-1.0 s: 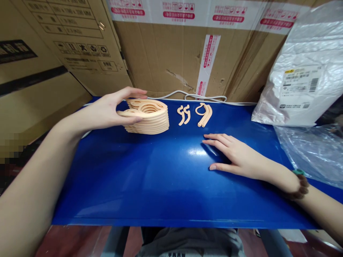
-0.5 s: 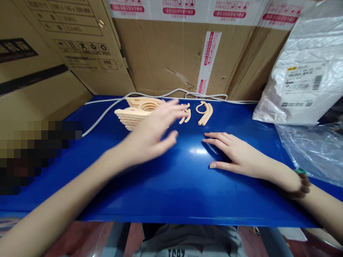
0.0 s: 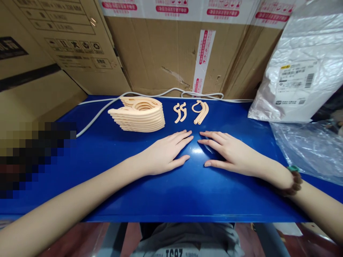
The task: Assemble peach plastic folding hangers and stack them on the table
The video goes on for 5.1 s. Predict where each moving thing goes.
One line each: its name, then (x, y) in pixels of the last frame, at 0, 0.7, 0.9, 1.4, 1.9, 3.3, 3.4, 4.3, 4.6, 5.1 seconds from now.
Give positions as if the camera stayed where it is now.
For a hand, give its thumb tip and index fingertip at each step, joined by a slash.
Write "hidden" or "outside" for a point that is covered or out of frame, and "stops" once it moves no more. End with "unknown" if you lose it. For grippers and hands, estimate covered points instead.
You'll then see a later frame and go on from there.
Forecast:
peach plastic hanger hook: (193, 107) (193, 107) (191, 107) (193, 123) (198, 128) (209, 127) (208, 127) (217, 120) (208, 125) (210, 125)
curved peach hanger arm: (202, 112) (203, 109) (197, 120) (201, 153) (201, 153) (181, 149) (181, 148) (181, 145) (181, 145) (182, 142)
curved peach hanger arm: (206, 113) (206, 108) (200, 118) (201, 143) (201, 143) (201, 143) (206, 144) (205, 129) (199, 128) (201, 128)
left hand: (190, 157)/(193, 138) (192, 143)/(189, 121) (194, 136)/(188, 118) (188, 133)/(186, 118) (189, 137)/(187, 123) (188, 148)/(184, 134) (186, 148)/(185, 134) (179, 148)/(187, 137) (179, 149)/(187, 140) (187, 144)/(182, 147)

